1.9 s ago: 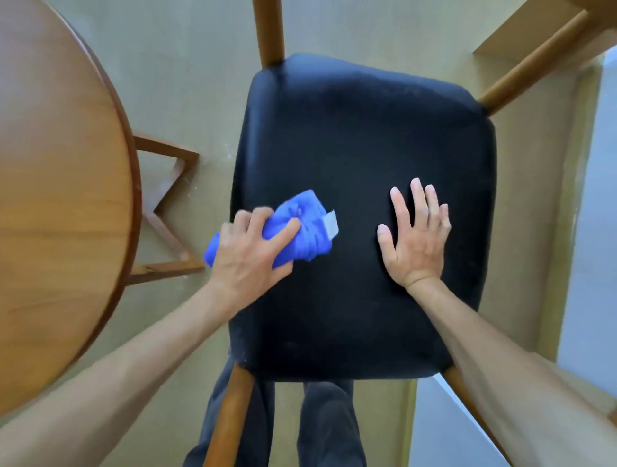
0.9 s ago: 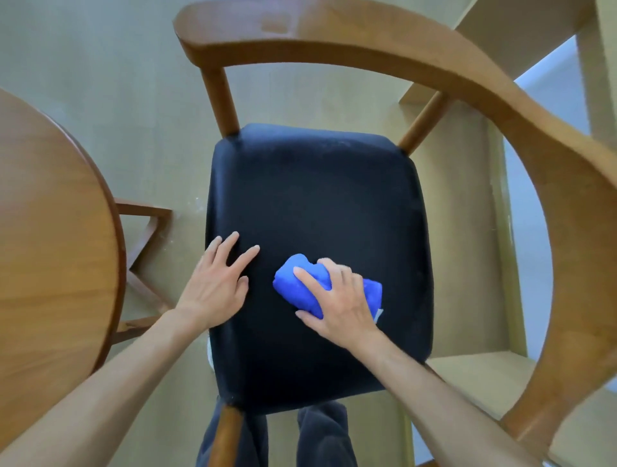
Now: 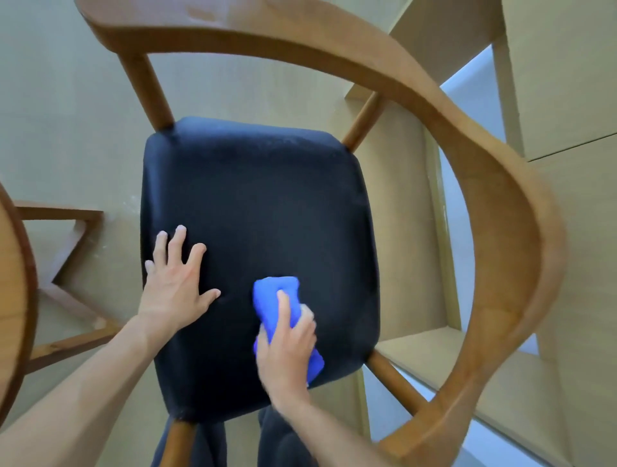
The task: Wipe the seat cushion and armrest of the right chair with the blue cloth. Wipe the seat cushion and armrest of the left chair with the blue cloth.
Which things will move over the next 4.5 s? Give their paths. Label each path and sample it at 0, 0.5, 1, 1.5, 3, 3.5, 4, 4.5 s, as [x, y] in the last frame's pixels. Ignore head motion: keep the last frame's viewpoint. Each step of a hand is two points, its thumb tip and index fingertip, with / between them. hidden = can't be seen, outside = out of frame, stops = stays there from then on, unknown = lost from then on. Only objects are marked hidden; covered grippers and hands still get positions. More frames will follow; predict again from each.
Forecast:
blue cloth: [282, 323] [378, 292] [240, 326] hidden hidden hidden hidden hidden
left hand: [217, 292]/[197, 252] [224, 286]/[213, 245] [116, 364]/[106, 328] unknown
right hand: [256, 333]/[277, 295] [361, 294]/[367, 263] [222, 350]/[231, 290] unknown

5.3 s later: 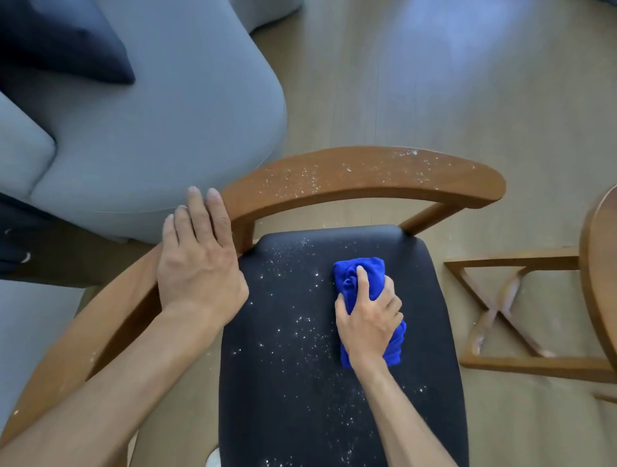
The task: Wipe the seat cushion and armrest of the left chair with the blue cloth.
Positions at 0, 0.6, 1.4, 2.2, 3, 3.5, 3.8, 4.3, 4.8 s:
blue cloth: [366, 303] [362, 291] [298, 286] [412, 272] [422, 265] [394, 367] [421, 264] [360, 424] [269, 431]
left hand: [228, 253]/[204, 188] [219, 257]/[198, 197] [224, 256]/[200, 193] [227, 254]/[203, 194] [230, 254]/[205, 188] [222, 275]/[193, 215] unknown
right hand: [339, 300]/[352, 277] [362, 290]/[349, 270] [295, 288]/[275, 279] [406, 273]/[399, 249] [411, 263]/[411, 240] [399, 363]/[372, 364] [417, 267]/[413, 244] [372, 422]/[338, 427] [265, 444]/[239, 436]

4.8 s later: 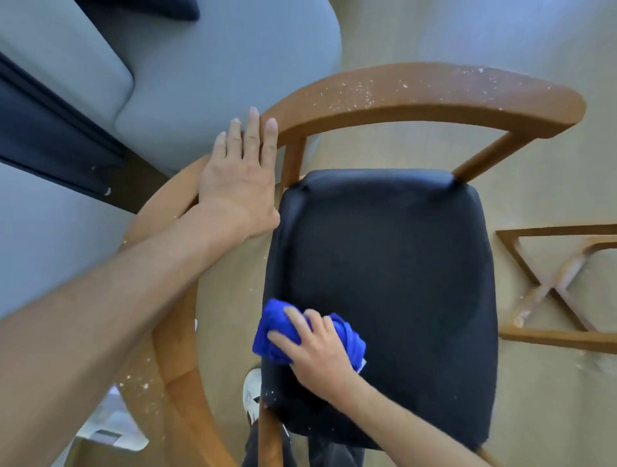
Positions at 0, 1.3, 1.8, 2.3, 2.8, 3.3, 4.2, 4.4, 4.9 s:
blue cloth: [304, 337] [422, 410] [430, 406] [438, 402] [447, 398] [482, 260] [350, 213] [456, 215] [456, 393]
right hand: [300, 347]/[278, 337] [438, 458]/[413, 458] unknown

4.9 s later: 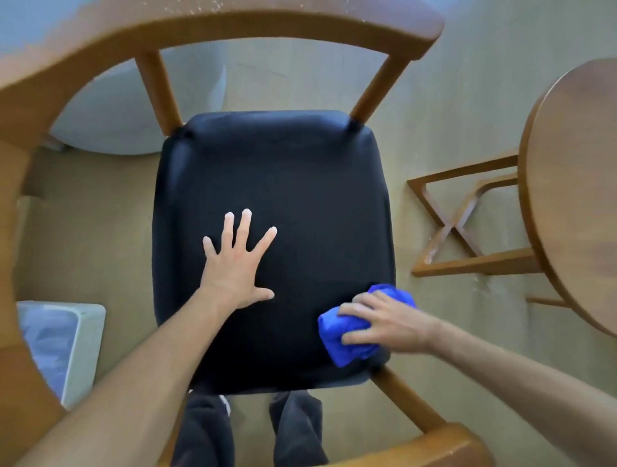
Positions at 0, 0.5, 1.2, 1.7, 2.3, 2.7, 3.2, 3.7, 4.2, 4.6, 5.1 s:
blue cloth: [359, 325] [382, 333] [392, 206] [382, 300] outside outside outside outside outside outside outside
left hand: [275, 292]/[272, 225] [261, 323]/[254, 250] [265, 317]/[255, 245] [223, 309]/[233, 265] outside [178, 461]/[181, 419] [186, 455]/[183, 414] [189, 465]/[191, 409] [192, 457]/[192, 416] outside outside
right hand: [375, 322]/[347, 331] [398, 345]/[369, 343] [403, 217]/[390, 197] [392, 301]/[376, 272] outside outside outside [476, 449]/[487, 434] outside/[469, 444] outside [338, 465]/[321, 466]

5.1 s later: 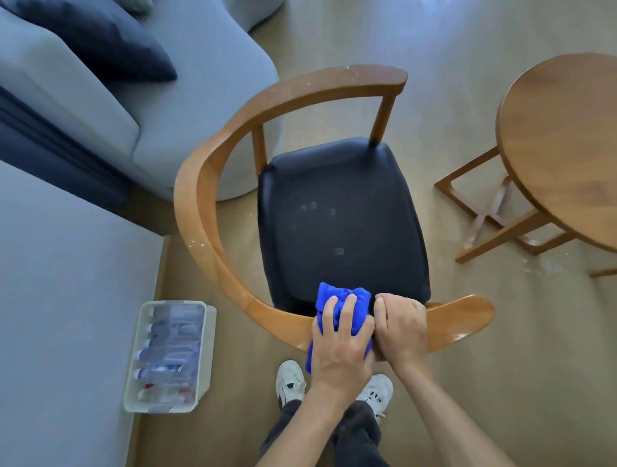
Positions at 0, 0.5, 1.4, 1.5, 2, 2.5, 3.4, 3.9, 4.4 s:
blue cloth: [340, 318] [293, 315] [228, 279] [237, 284] [198, 173] [202, 192] [197, 146] [344, 71] [297, 71]
left hand: [364, 344]/[365, 324] [327, 335]/[324, 323] [261, 294]/[261, 291] [271, 307]/[270, 305] [211, 167]/[217, 168] [218, 185]/[229, 174] [168, 172]/[158, 163] [240, 125]/[213, 112] [239, 134]/[217, 117]
right hand: [384, 301]/[377, 313] [375, 299]/[374, 311] [283, 295]/[293, 294] [289, 296]/[296, 293] [284, 297]/[294, 293] [274, 283]/[272, 274] [197, 148]/[182, 133] [335, 81]/[338, 72] [287, 74]/[294, 62]

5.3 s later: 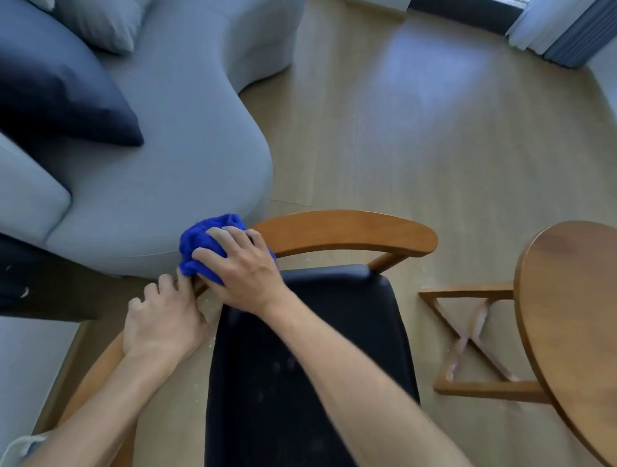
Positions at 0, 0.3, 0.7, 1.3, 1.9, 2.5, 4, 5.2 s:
blue cloth: [217, 248] [417, 238] [377, 344] outside [360, 326] [304, 311] [297, 379] outside
left hand: [195, 302]/[179, 275] [195, 298]/[182, 267] [246, 350]/[255, 310] [219, 389]/[235, 355] [241, 390]/[236, 354] [232, 386]/[221, 355] [227, 363]/[219, 349] outside
right hand: [208, 260]/[211, 253] [407, 230]/[413, 221] [367, 332]/[376, 315] outside [341, 338]/[355, 311] [304, 314]/[296, 286] [310, 387]/[284, 376] outside

